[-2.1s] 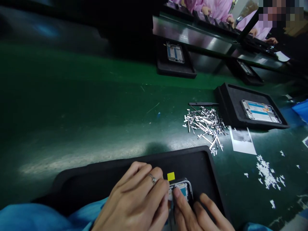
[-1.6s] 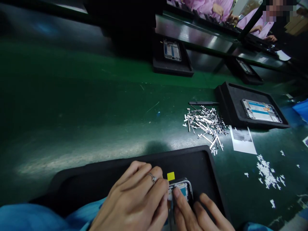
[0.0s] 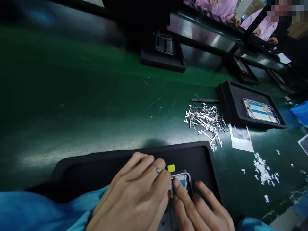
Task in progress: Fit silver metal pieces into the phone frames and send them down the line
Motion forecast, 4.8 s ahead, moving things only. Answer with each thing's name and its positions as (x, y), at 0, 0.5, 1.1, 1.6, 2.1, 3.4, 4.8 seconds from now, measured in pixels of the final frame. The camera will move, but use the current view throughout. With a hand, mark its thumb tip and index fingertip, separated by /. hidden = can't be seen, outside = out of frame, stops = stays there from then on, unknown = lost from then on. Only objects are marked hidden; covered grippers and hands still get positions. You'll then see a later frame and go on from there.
left hand: (162, 176)/(166, 193) (166, 174)/(175, 183) (166, 175)/(173, 181) (165, 173)/(172, 178) (164, 177)/(171, 181) (163, 195)/(174, 186) (144, 189)/(159, 177)
right hand: (187, 212)/(174, 198) (193, 217)/(176, 202) (188, 212)/(175, 199) (182, 207)/(175, 199) (182, 212)/(174, 199) (190, 212)/(175, 202) (179, 201)/(172, 199)

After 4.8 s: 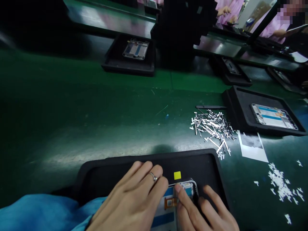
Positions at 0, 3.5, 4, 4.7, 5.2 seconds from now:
thin silver metal strip: hidden (217, 145) (217, 145) (224, 145) (229, 146)
right hand: (185, 211)/(178, 208) (251, 158)/(241, 147) (234, 150)/(226, 151) (226, 146)/(225, 150) (232, 147)/(233, 154)

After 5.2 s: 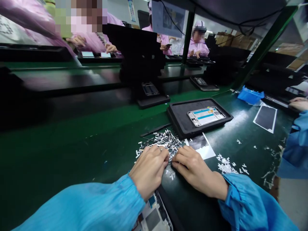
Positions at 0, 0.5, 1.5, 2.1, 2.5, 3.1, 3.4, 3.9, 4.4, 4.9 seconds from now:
thin silver metal strip: (170, 163) (172, 156) (173, 174) (161, 186) (121, 227) outside outside (116, 212) (137, 203) hidden
left hand: (166, 160)/(167, 166) (170, 155)/(176, 156) (165, 178)/(172, 190) (164, 186)/(163, 201) (124, 219)/outside (118, 215)/(119, 224) (123, 210)/(124, 220) (114, 206)/(117, 222) (132, 205)/(138, 217) (134, 204)/(139, 215)
right hand: (174, 162)/(175, 170) (180, 158)/(182, 167) (174, 175)/(177, 185) (186, 172)/(189, 183) (230, 171)/(229, 170) outside outside unknown

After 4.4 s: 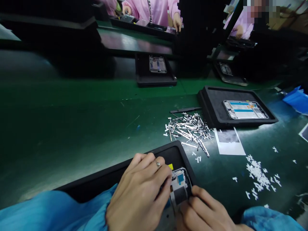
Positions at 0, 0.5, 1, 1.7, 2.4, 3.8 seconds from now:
left hand: (168, 173)/(170, 184) (170, 172)/(170, 182) (167, 174)/(170, 184) (168, 178)/(174, 186) (160, 174)/(168, 183) (148, 169)/(153, 177)
right hand: (189, 218)/(181, 223) (188, 210)/(180, 208) (195, 206)/(179, 202) (186, 202)/(177, 203) (185, 202)/(176, 198) (180, 202)/(170, 198)

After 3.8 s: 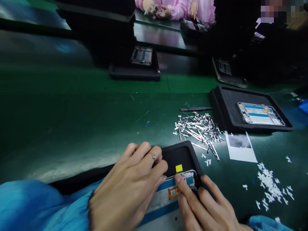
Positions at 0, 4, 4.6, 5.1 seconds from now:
thin silver metal strip: hidden (199, 148) (210, 153) (222, 149)
left hand: (161, 169)/(163, 177) (165, 169)/(162, 164) (210, 147)/(207, 155) (217, 144)/(216, 142)
right hand: (194, 209)/(180, 201) (212, 154)/(208, 160) (213, 155)/(210, 157) (240, 158)/(239, 171)

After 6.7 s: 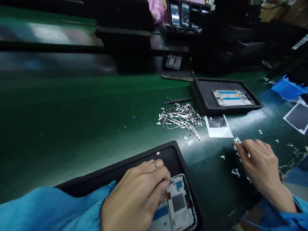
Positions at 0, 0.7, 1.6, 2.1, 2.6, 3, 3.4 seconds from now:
left hand: (166, 179)/(163, 190) (165, 178)/(170, 187) (156, 182)/(167, 190) (155, 182)/(166, 182) (150, 189)/(164, 190) (152, 184)/(161, 194) (151, 185)/(160, 179)
right hand: (238, 144)/(242, 155) (190, 219)/(176, 212) (185, 212)/(175, 204) (186, 209)/(175, 202) (186, 211)/(175, 204) (179, 209)/(171, 205) (181, 206)/(171, 204)

